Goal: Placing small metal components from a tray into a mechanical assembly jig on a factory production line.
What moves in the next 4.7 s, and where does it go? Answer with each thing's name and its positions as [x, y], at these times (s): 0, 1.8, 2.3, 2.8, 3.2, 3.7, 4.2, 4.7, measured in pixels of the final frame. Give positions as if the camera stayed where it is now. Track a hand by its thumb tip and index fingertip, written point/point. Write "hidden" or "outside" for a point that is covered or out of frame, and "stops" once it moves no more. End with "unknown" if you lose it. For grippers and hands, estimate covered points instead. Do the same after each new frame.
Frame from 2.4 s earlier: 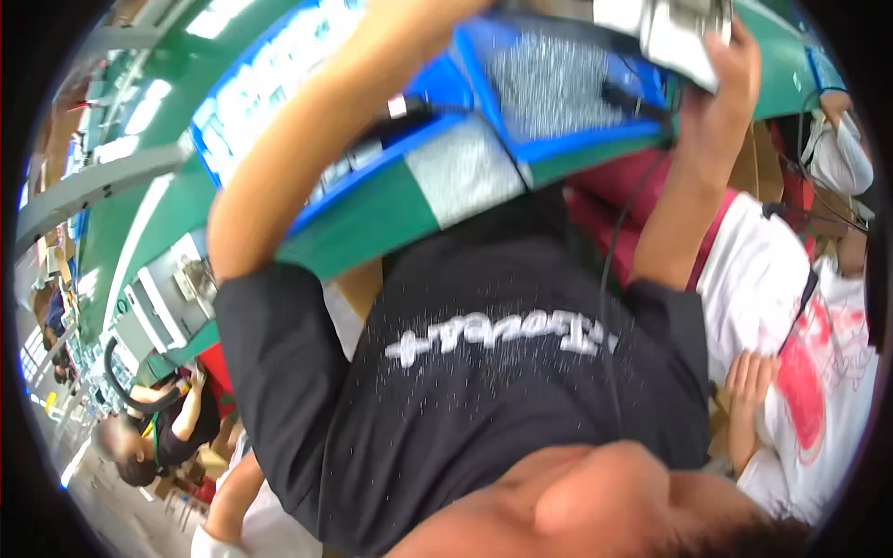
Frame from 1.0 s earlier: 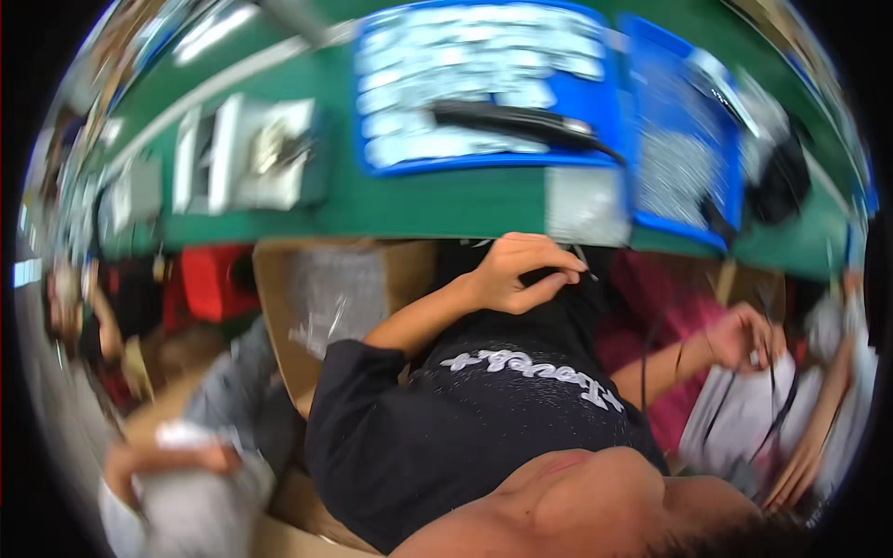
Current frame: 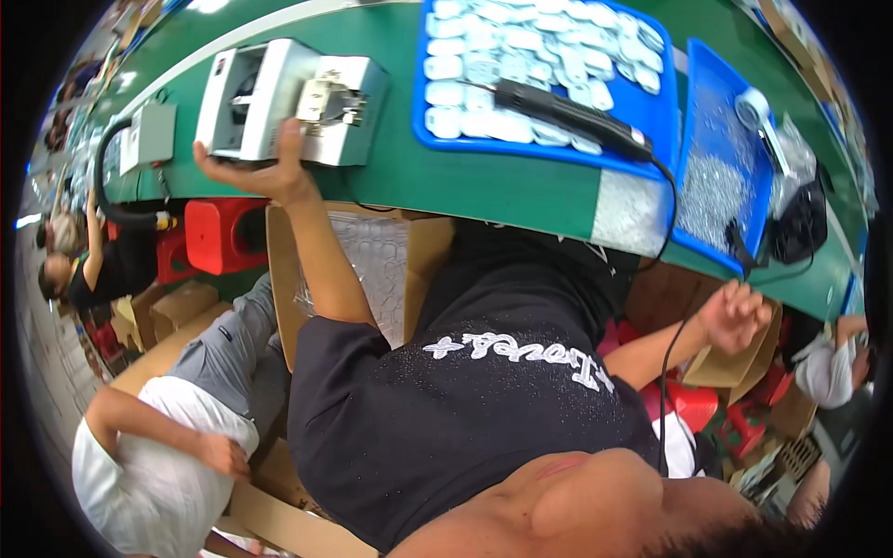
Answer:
silver and black screw feeder machine: [289, 105] [739, 218] [715, 133] [671, 111] [433, 169] [388, 198] [343, 212] [372, 223]
right hand: [747, 329]/[758, 320] [799, 259]/[818, 222] [752, 205]/[760, 162] [721, 216]/[724, 184] [712, 208]/[712, 188] [708, 210]/[712, 196] [717, 215]/[725, 211] [711, 230]/[717, 221]

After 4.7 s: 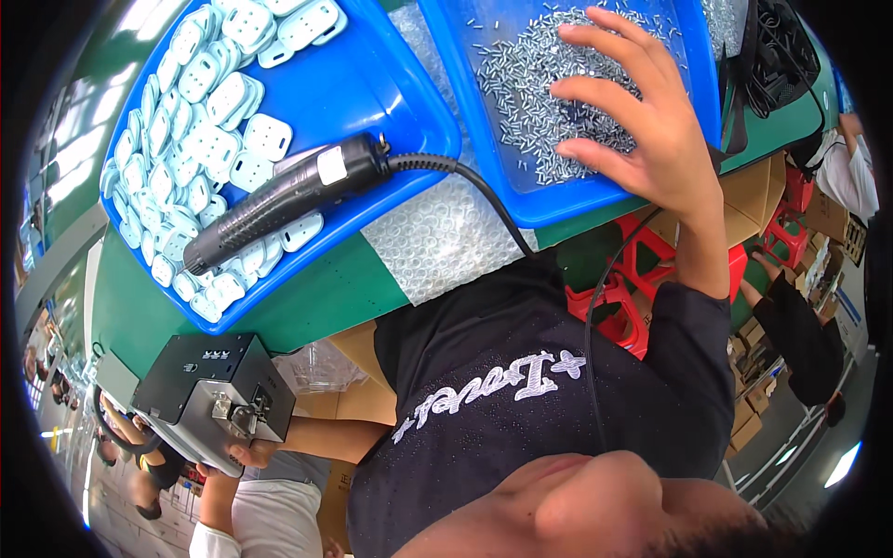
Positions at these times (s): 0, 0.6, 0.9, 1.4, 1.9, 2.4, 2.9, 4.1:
silver and black screw feeder machine: [214, 398] [207, 400] [206, 399] [202, 389] [200, 393] [199, 379] [195, 372] [198, 386]
small handheld fan: hidden hidden hidden outside hidden [790, 67] [818, 90] [818, 90]
left hand: [235, 455]/[199, 473] [225, 449]/[198, 461] [221, 444]/[192, 458] [230, 440]/[197, 461] [235, 449]/[193, 465] [212, 423]/[182, 440] [209, 412]/[182, 432] [209, 425]/[178, 444]
right hand: [571, 121]/[573, 96] [618, 85]/[605, 49] [591, 73]/[570, 36] outside unknown

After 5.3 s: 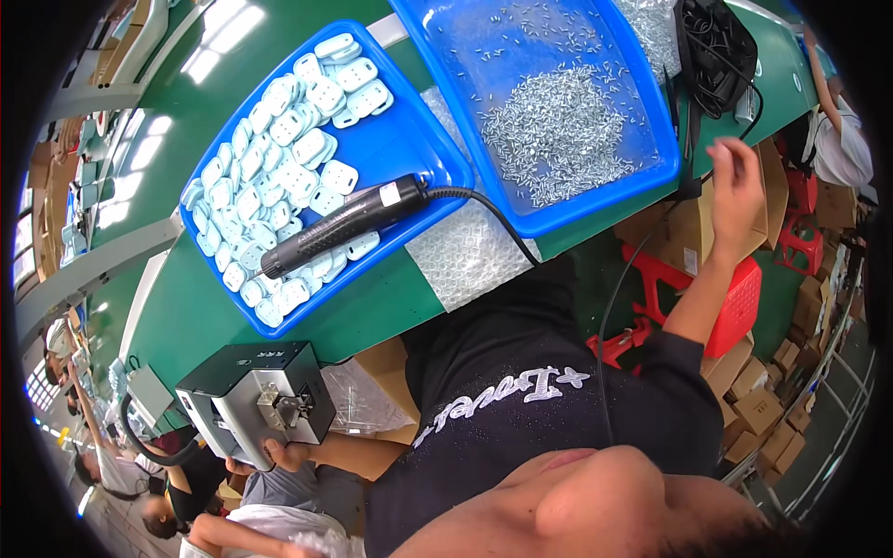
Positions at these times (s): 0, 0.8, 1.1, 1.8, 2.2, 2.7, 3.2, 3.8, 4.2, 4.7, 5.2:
silver and black screw feeder machine: [257, 402] [252, 402] [215, 401] [486, 17] [621, 70] [563, 80] [578, 111] stops
blue plastic screw tray: [541, 100] [548, 89] [591, 46] [780, 69] [788, 72] outside hidden outside outside outside hidden
pile of small silver screws: [555, 133] [559, 132] [591, 78] [761, 61] [774, 64] outside outside outside [591, 1] outside hidden
left hand: [259, 436]/[220, 452] [258, 442]/[219, 456] [228, 435]/[178, 452] [397, 97]/outside [566, 139]/[549, 19] [527, 166]/[503, 42] outside outside outside outside unknown
right hand: [723, 153]/[725, 143] [647, 85]/[650, 95] [681, 59]/[676, 65] [807, 96]/[797, 92] [825, 106]/[816, 102] [788, 42]/[777, 35] [766, 6]/outside outside unknown

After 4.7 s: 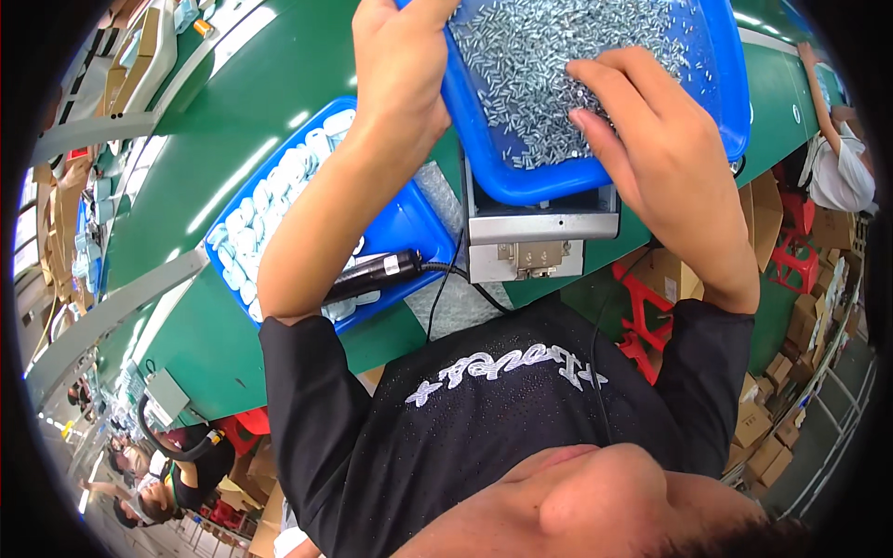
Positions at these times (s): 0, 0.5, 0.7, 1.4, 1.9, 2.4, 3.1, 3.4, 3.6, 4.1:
right hand: [588, 116]/[574, 77] [553, 140]/[527, 101] [535, 160]/[503, 123] [538, 166]/[501, 128] [532, 171]/[499, 144] [513, 172]/[491, 145] [545, 145]/[516, 115] [579, 127]/[561, 90] [532, 130]/[509, 87] [532, 161]/[506, 131]

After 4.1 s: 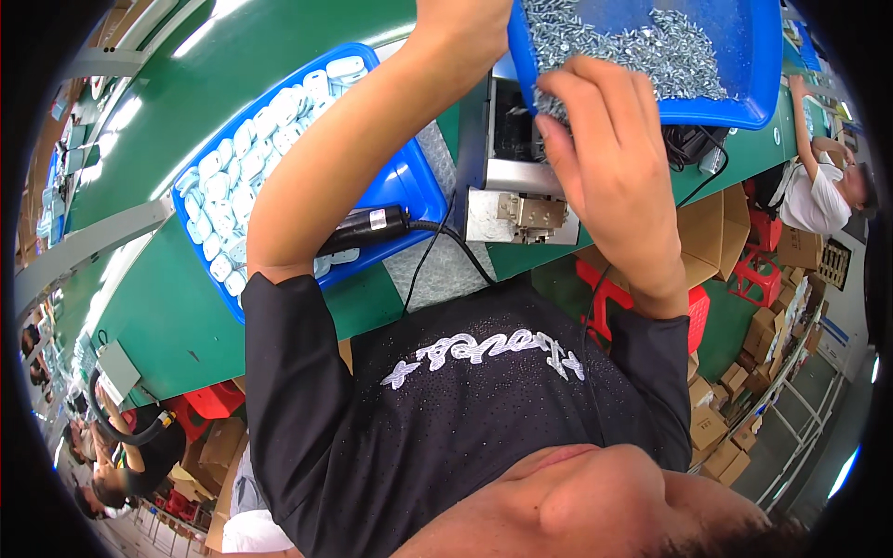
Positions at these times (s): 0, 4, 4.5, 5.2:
right hand: [553, 119]/[539, 84] [702, 94]/[700, 57] [642, 86]/[640, 50] [573, 118]/[570, 68]

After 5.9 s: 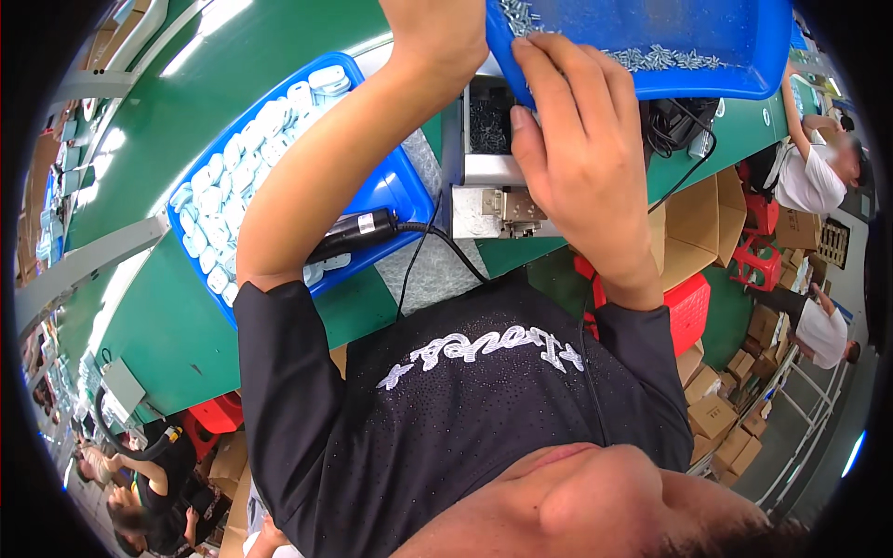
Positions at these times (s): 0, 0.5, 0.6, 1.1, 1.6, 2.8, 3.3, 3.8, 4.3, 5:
pile of small silver screws: [642, 59] [639, 64] [663, 70] [605, 63] [606, 65] [586, 74] [570, 75] [557, 80] [549, 84] [545, 72]
left hand: outside outside outside outside outside outside [372, 1]/outside [364, 0]/outside outside outside
right hand: [534, 103]/[520, 44] [532, 126]/[522, 75] [533, 101]/[524, 58] [540, 149]/[525, 117] [556, 153]/[537, 122] [549, 159]/[533, 129] [550, 157]/[530, 126] [563, 173]/[545, 149] [583, 154]/[568, 131] [550, 174]/[545, 156]

